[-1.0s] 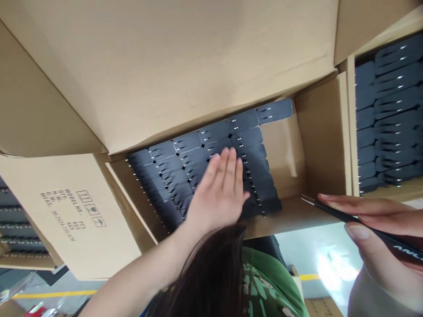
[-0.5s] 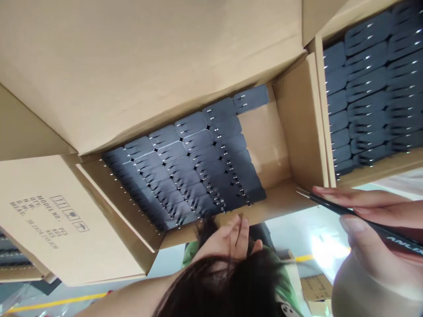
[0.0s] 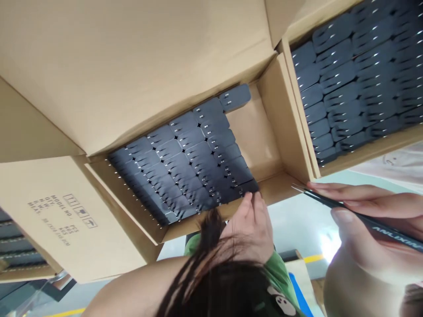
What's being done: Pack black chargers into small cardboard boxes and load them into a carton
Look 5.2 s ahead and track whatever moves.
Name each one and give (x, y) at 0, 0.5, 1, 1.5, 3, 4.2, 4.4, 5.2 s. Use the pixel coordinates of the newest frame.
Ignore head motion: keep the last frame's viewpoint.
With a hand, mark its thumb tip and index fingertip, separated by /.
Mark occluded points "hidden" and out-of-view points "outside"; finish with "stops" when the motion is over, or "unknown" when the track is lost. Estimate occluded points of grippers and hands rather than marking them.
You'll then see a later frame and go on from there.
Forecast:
black tweezers: (360, 219) (369, 220) (294, 196) (295, 198) (291, 185) (291, 181) (292, 180) hidden
left hand: (267, 210)/(265, 192) (282, 217)/(270, 191) (246, 201)/(257, 185) (247, 201)/(256, 185) (269, 207)/(268, 182) (247, 221)/(244, 200) (241, 212)/(237, 194) (227, 202)/(229, 199)
right hand: (322, 205)/(343, 210) (311, 202)/(342, 207) (267, 190)/(270, 192) (264, 192)/(270, 192) (277, 179)/(282, 182) (283, 178)/(280, 179) (282, 178)/(286, 182) unknown

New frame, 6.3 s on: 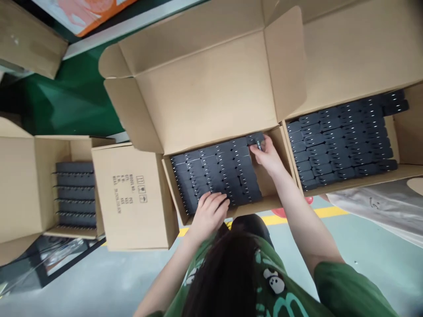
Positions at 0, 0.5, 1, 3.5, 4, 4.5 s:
left hand: (223, 207)/(229, 202) (210, 211)/(205, 207) (216, 206)/(210, 202) unknown

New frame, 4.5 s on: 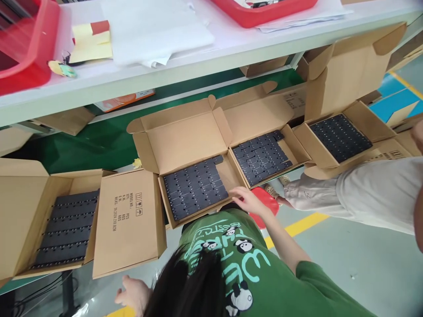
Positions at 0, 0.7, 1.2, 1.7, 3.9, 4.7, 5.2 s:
black charger: hidden (239, 153) (239, 153) (239, 148) (226, 206) (224, 210) (222, 167)
right hand: (234, 197)/(229, 193) (241, 159)/(235, 150) (238, 155)/(234, 151) (238, 146)/(237, 145) (232, 214)/(241, 193) (230, 214)/(221, 206) (229, 170)/(223, 165)

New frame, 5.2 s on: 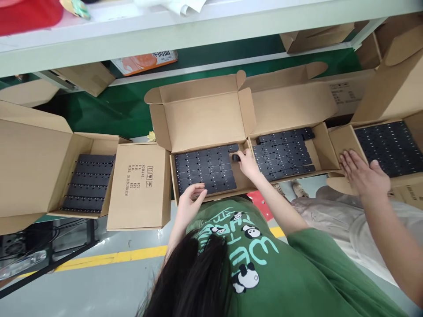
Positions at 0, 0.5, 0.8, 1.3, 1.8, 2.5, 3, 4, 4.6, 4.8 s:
black charger: hidden hidden hidden hidden (259, 175) (260, 239) (254, 228) hidden hidden hidden
left hand: (206, 190)/(204, 187) (201, 190)/(199, 187) (200, 186)/(196, 184) (195, 182)/(193, 180) (240, 190)/(234, 168) (245, 244)/(246, 246) (239, 233)/(247, 237) (204, 195)/(200, 186) (198, 201)/(195, 192) (189, 209)/(187, 200)
right hand: (242, 161)/(237, 155) (242, 156)/(239, 149) (257, 153)/(252, 144) (258, 152)/(253, 148) (268, 174)/(262, 154) (282, 250)/(282, 268) (264, 240)/(261, 252) (261, 152)/(254, 147) (262, 164)/(258, 153) (261, 164)/(258, 153)

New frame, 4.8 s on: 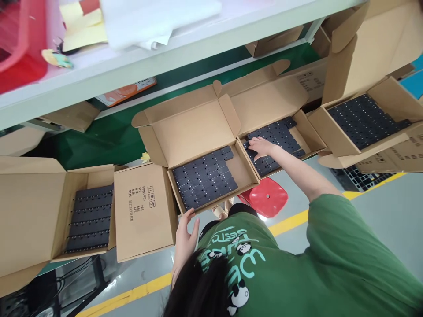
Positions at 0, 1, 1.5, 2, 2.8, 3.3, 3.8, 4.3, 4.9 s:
black charger: hidden hidden hidden hidden (283, 160) (290, 173) (304, 155) (278, 177) hidden
black charger: hidden hidden hidden hidden hidden hidden (281, 178) (267, 180) (215, 180)
left hand: (197, 219)/(193, 210) (201, 210)/(198, 202) (223, 189)/(218, 183) (223, 184)/(218, 178) (286, 187)/(270, 151) (288, 199)/(274, 157) (289, 200)/(269, 156) (282, 192)/(270, 170) (224, 172)/(218, 171)
right hand: (255, 159)/(250, 150) (254, 159)/(247, 149) (256, 158)/(248, 150) (256, 158)/(247, 150) (288, 175)/(292, 158) (298, 189)/(315, 158) (318, 168)/(305, 142) (278, 189)/(274, 169) (253, 159)/(247, 149)

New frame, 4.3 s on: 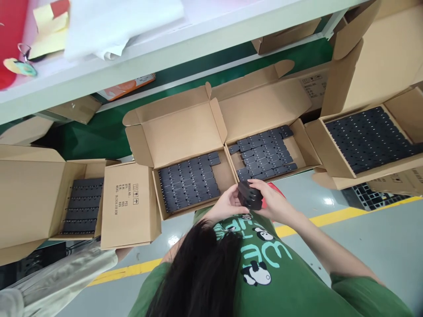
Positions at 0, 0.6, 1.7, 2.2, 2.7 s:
black charger: (239, 197) (195, 187) (184, 196) (192, 198) (210, 188)
left hand: (248, 214)/(247, 186) (204, 180)/(201, 177) (186, 192)/(185, 187) (194, 198)/(195, 194) (216, 186)/(216, 181)
right hand: (249, 209)/(247, 188) (239, 168)/(234, 157) (239, 166)/(233, 155) (262, 241)/(263, 233) (281, 287)/(282, 285)

